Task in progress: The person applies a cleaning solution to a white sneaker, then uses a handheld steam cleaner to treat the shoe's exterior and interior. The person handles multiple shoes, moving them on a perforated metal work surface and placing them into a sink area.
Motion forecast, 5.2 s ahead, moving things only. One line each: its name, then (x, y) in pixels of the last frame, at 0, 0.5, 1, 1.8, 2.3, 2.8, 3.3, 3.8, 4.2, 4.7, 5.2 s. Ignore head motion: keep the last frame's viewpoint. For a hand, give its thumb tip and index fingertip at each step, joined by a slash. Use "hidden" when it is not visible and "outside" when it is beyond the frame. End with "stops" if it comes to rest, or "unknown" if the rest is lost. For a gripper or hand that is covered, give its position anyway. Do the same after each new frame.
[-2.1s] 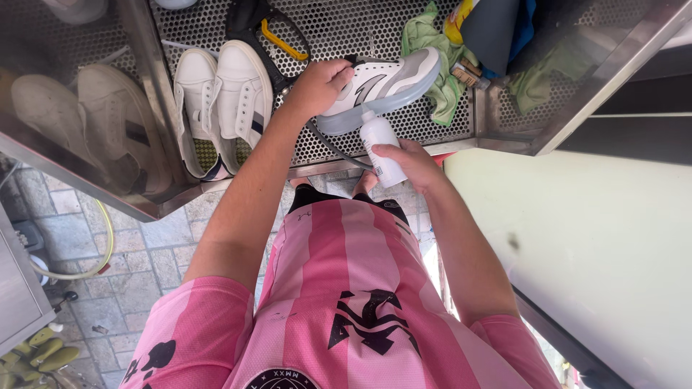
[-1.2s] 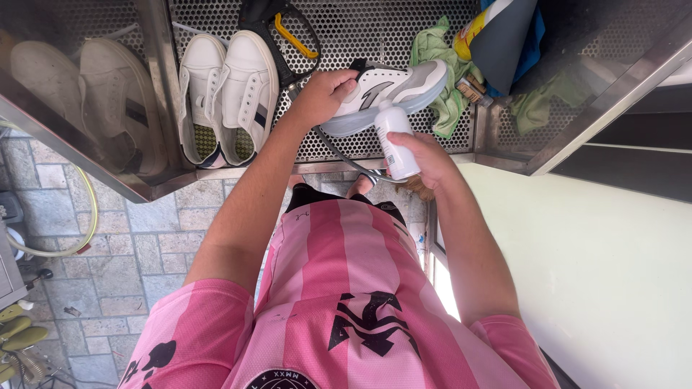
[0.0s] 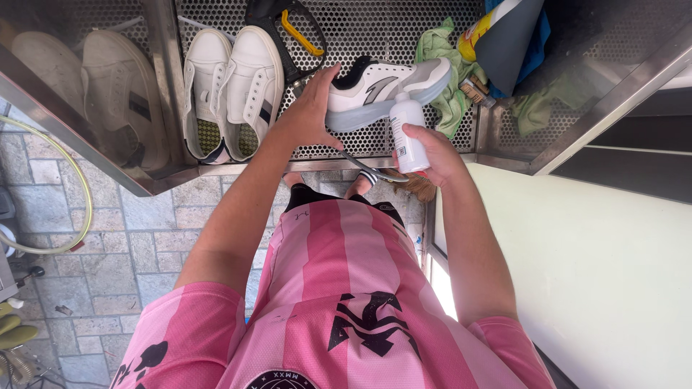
white and grey sneaker with pale blue sole: (385, 92) (387, 78) (384, 77) (385, 70) (386, 70) (386, 68) (382, 70) (368, 54) (363, 55) (372, 59) (371, 79)
white plastic squeeze bottle: (409, 135) (391, 142) (389, 135) (363, 143) (366, 143) (371, 143) (389, 141) (415, 154) (407, 159) (414, 153) (434, 141)
left hand: (341, 142)/(336, 66) (342, 126)/(343, 74) (340, 130)/(335, 74) (350, 130)/(331, 71) (354, 131)/(330, 69) (354, 132)/(327, 65) (350, 128)/(326, 70) (376, 130)/(385, 92) (371, 103)/(373, 91) (368, 69)/(367, 60) (386, 67)/(389, 61)
right hand: (408, 128)/(400, 134) (386, 140)/(384, 135) (382, 133)/(382, 132) (356, 142)/(357, 143) (361, 140)/(359, 142) (366, 138)/(365, 140) (384, 139)/(382, 139) (408, 160)/(410, 149) (400, 165)/(407, 157) (407, 155)/(411, 151) (428, 140)/(426, 140)

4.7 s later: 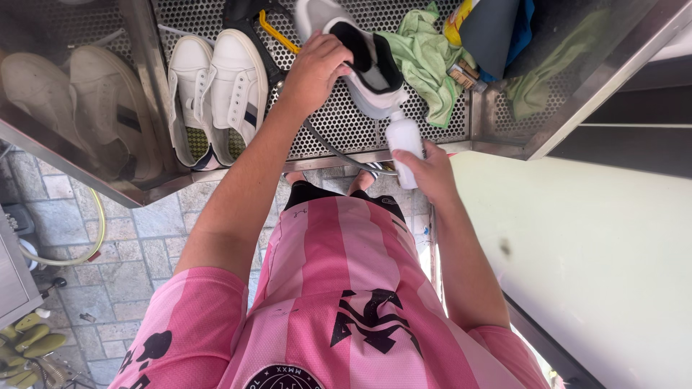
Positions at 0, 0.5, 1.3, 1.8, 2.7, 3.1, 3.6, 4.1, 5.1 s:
white and grey sneaker with pale blue sole: (354, 58) (357, 77) (359, 77) (357, 77) (356, 76) (354, 75) (354, 75) (367, 77) (376, 42)
white plastic squeeze bottle: (405, 150) (426, 135) (430, 131) (423, 133) (402, 130) (410, 133) (400, 132) (431, 141) (464, 143)
left hand: (350, 69)/(348, 60) (369, 65)/(372, 58) (368, 64)/(373, 57) (367, 58)/(373, 49) (367, 56)/(374, 47) (365, 55)/(373, 47) (364, 54)/(372, 46) (379, 78)/(381, 66) (380, 67)/(377, 85)
right hand: (398, 153)/(403, 147) (418, 135)/(418, 135) (421, 131)/(424, 129) (414, 133)/(418, 129) (394, 131)/(398, 128) (402, 134)/(405, 131) (393, 133)/(397, 130) (422, 141)/(423, 136) (443, 153)/(462, 129)

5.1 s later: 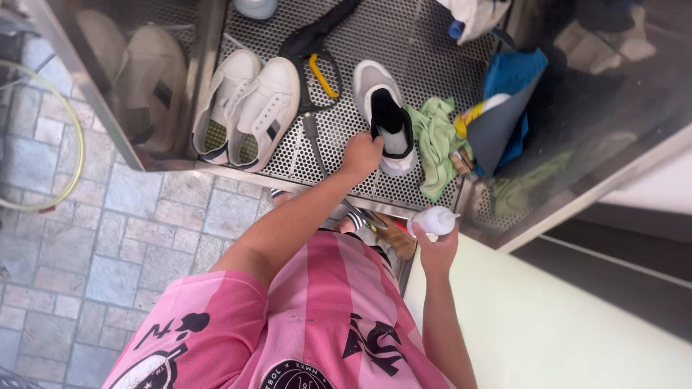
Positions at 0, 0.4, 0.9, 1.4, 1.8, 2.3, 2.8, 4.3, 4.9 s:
white and grey sneaker with pale blue sole: (384, 116) (313, 12) outside (279, 1) stops
white plastic squeeze bottle: (434, 221) (461, 166) (445, 182) (448, 189) stops
white sneaker with navy stripe: (264, 113) (264, 113) (264, 113) (216, 83) (234, 121) (246, 119) (293, 80) (347, 60) (347, 60)
black spray gun with yellow trigger: (307, 45) (307, 45) (307, 45) (307, 45) (245, 48) (295, 64) (296, 137) (357, 174) (375, 185)
left hand: (383, 136)/(376, 149) (286, 4)/(280, 14) outside (264, 93)/(257, 93) (260, 156)/(244, 150) (259, 148)/(249, 144) (300, 97)/(304, 86) (374, 119)/(372, 129) (423, 142)/(408, 149)
right hand: (414, 225)/(436, 210) (444, 164)/(479, 162) (432, 183)/(463, 188) (318, 141)/(326, 110) (288, 125)/(291, 76) (337, 129)/(359, 84) (351, 197)/(376, 186) (360, 230)/(367, 224) (368, 225)/(374, 218)

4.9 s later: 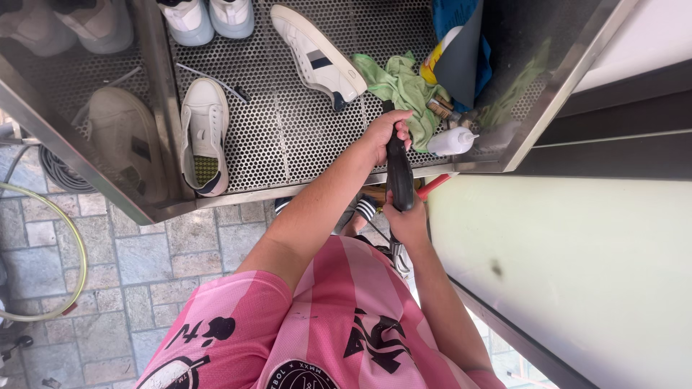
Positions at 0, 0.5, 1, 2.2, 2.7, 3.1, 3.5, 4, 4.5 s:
black spray gun with yellow trigger: (398, 164) (400, 167) (402, 169) (405, 172) (412, 189) (415, 204) (415, 203) (408, 200) (404, 195)
left hand: (411, 109)/(399, 120) (407, 115)/(394, 127) (405, 112)/(394, 124) (416, 123)/(403, 131) (346, 104)/(328, 109) (332, 89)/(332, 80) (306, 72)/(311, 71) (296, 75)/(306, 72) (290, 76)/(307, 76)
right hand: (388, 204)/(391, 196) (390, 206)/(392, 200) (391, 206)/(392, 199) (394, 211)/(395, 207) (404, 227)/(410, 226) (407, 244)/(413, 243) (406, 246)/(412, 242) (405, 244)/(411, 240) (400, 241)/(406, 238)

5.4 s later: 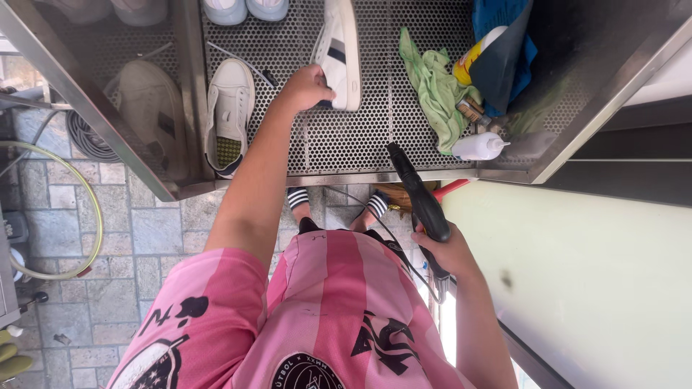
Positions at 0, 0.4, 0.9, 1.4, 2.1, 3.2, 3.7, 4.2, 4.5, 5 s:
white sneaker with navy stripe: (337, 54) (343, 60) (332, 64) (332, 64) (330, 65) (335, 83) (338, 92) (341, 99) (341, 93) (324, 93)
black spray gun with yellow trigger: (422, 199) (415, 195) (421, 198) (400, 208) (406, 198) (434, 182) (432, 173) (431, 177) (432, 168) (423, 116)
left hand: (336, 95)/(335, 76) (327, 84)/(346, 54) (334, 62)/(334, 60) (333, 61)/(335, 60) (333, 63)/(333, 61) (326, 70)/(330, 58) (335, 68)/(337, 66) (347, 120)/(358, 102) (348, 106)/(360, 92) (318, 107)/(320, 77)
right hand: (415, 237)/(421, 233) (410, 233)/(416, 229) (420, 237)/(430, 215) (411, 242)/(412, 221) (412, 236)/(416, 213) (421, 216)/(429, 210) (422, 207)/(430, 202) (419, 209)/(427, 205) (422, 195)/(429, 194) (415, 141)/(425, 141)

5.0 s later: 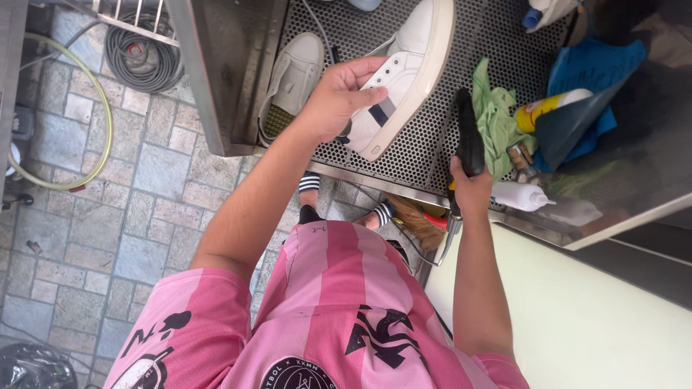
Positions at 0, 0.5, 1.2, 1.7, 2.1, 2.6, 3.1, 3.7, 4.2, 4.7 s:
white sneaker with navy stripe: (400, 78) (395, 79) (387, 75) (390, 69) (385, 69) (391, 64) (393, 62) (392, 71) (404, 99) (430, 77)
black spray gun with yellow trigger: (469, 137) (473, 135) (473, 135) (459, 165) (466, 205) (437, 207) (428, 205) (431, 190) (439, 214) (433, 227)
left hand: (386, 91)/(397, 63) (381, 94)/(386, 56) (370, 86)/(389, 43) (398, 87)/(418, 70) (380, 85)/(394, 89) (376, 80)/(387, 83) (408, 74)/(398, 77) (381, 92)/(402, 79) (426, 94)/(424, 74) (425, 80)/(440, 70)
right hand: (454, 159)/(462, 162) (457, 158)/(464, 160) (456, 159)/(462, 161) (441, 197)/(452, 192) (448, 235)/(459, 227) (427, 238)/(442, 221) (420, 243)/(435, 223) (420, 222)/(434, 209) (431, 250)/(442, 228) (429, 265)/(437, 255)

